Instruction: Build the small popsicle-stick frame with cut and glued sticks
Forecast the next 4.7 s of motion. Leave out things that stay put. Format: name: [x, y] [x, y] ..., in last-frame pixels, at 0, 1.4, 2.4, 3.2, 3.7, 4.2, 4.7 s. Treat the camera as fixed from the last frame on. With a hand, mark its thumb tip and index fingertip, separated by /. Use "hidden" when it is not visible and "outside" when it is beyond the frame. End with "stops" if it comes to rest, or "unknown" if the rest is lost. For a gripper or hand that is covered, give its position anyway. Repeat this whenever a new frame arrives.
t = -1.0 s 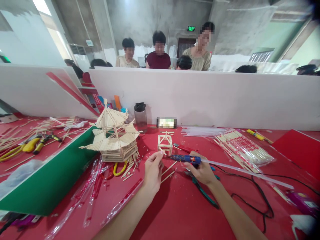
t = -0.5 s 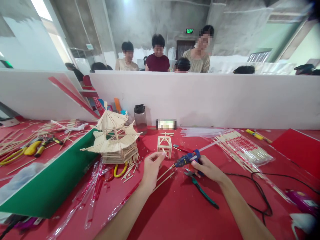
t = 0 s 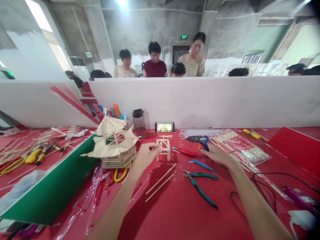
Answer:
left hand: [162, 148]/[161, 152] [163, 145]/[163, 150] [162, 145]/[162, 148] [161, 146]/[161, 147] [161, 146]/[161, 148] [156, 146]/[157, 144] [161, 149]/[159, 147]
right hand: [201, 150]/[203, 152] [198, 149]/[201, 147] [165, 154]/[165, 137] [166, 152]/[165, 137] [166, 152]/[165, 137] [170, 153]/[167, 137] [170, 156]/[166, 138]

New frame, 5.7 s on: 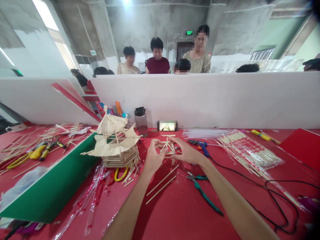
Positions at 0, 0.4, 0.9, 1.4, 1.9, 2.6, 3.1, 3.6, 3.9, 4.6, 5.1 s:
long wooden stick: [162, 180] [162, 180] [162, 180] [162, 180] [162, 180] [162, 180] [162, 180] [162, 180] [170, 171] [167, 172] [166, 157]
left hand: [166, 148]/[162, 144] [166, 148]/[162, 144] [165, 147]/[161, 144] [166, 149]/[162, 144] [166, 149]/[162, 144] [161, 151]/[158, 141] [165, 157]/[163, 143] [159, 166]/[156, 167] [165, 175]/[163, 177] [170, 162]/[168, 166] [167, 158]/[165, 158]
right hand: [172, 156]/[168, 138] [172, 156]/[168, 138] [172, 156]/[168, 138] [172, 156]/[169, 138] [172, 156]/[168, 138] [173, 154]/[170, 137] [174, 153]/[171, 136] [185, 149]/[181, 138] [189, 147]/[185, 142] [188, 145]/[184, 142] [187, 151]/[183, 148]

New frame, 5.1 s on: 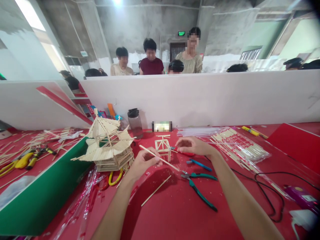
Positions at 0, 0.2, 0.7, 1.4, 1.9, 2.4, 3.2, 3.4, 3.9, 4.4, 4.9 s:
long wooden stick: [159, 158] [155, 153] [161, 158] [155, 171] [161, 166] [162, 166] stops
left hand: [160, 159]/[158, 159] [154, 155]/[152, 154] [150, 166]/[161, 158] [162, 165]/[164, 168] [165, 161]/[164, 165] [166, 161]/[165, 164] stops
right hand: [180, 150]/[176, 148] [180, 156]/[174, 153] [178, 141]/[177, 137] [163, 149]/[164, 143] [170, 150]/[168, 137] [168, 156]/[165, 137] [167, 155]/[164, 138] [168, 155]/[164, 138] [168, 155]/[164, 138] [190, 162]/[190, 159] [200, 166]/[199, 162]

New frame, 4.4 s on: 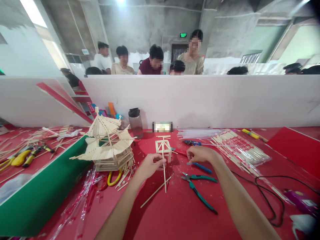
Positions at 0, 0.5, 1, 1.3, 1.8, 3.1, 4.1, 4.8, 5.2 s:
blue marker pen: [202, 167] [202, 168] [185, 156] [181, 149] [181, 145] [174, 154] [175, 154] [190, 142] [187, 162]
right hand: [191, 163]/[191, 161] [200, 168]/[200, 164] [185, 156]/[182, 148] [180, 146]/[177, 145] [174, 145]/[175, 146] [168, 153]/[168, 154] [169, 153]/[169, 153] [183, 143]/[181, 141] [191, 158]/[183, 157]

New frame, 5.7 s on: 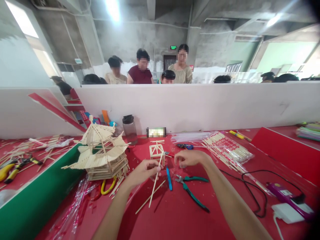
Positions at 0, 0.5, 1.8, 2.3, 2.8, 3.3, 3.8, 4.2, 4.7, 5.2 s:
long wooden stick: [156, 179] [158, 167] [166, 163] [167, 164] [166, 168] [164, 167] [167, 170] [166, 163] [169, 166] [173, 168]
blue marker pen: [169, 179] [169, 179] [174, 168] [176, 168] [162, 172] [160, 172] [170, 176] [170, 171] [173, 175] [175, 177]
left hand: [161, 168]/[161, 172] [163, 167]/[163, 172] [168, 173]/[166, 169] [169, 172]/[167, 171] [163, 175]/[165, 171] [158, 174]/[162, 168] [164, 175]/[165, 173] [168, 172]/[166, 170] [169, 177]/[168, 174] [177, 176]/[171, 175]
right hand: [184, 165]/[177, 165] [183, 171]/[182, 169] [188, 158]/[186, 158] [186, 162]/[184, 161] [186, 163]/[185, 163] [185, 164]/[183, 164] [185, 164]/[183, 164] [183, 166]/[181, 165] [179, 171]/[176, 170] [180, 176]/[177, 173]

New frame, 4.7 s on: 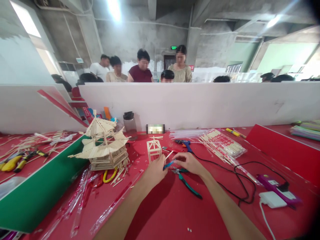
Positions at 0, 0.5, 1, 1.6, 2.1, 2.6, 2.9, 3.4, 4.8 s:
small wooden stick frame: [154, 149] [154, 149] [154, 149] [154, 149] [154, 149] [154, 149] [153, 149] [150, 144] [150, 143]
long wooden stick: [166, 158] [169, 159] [166, 158] [165, 156] [162, 152] [143, 145] [144, 149] [141, 144] [160, 156]
blue marker pen: [169, 165] [169, 166] [169, 161] [169, 162] [177, 156] [183, 159] stops
left hand: [166, 168]/[165, 165] [172, 166]/[168, 166] [170, 164]/[166, 166] [171, 163]/[165, 165] [168, 160]/[163, 162] [147, 154]/[144, 151] [147, 155]/[145, 153] [143, 151]/[143, 150] [159, 160]/[158, 163]
right hand: [175, 162]/[173, 161] [175, 166]/[173, 164] [181, 159]/[179, 157] [180, 160]/[178, 157] [185, 156]/[186, 155] [167, 158]/[167, 154] [161, 156]/[161, 154] [157, 148]/[157, 147] [180, 154]/[179, 151]

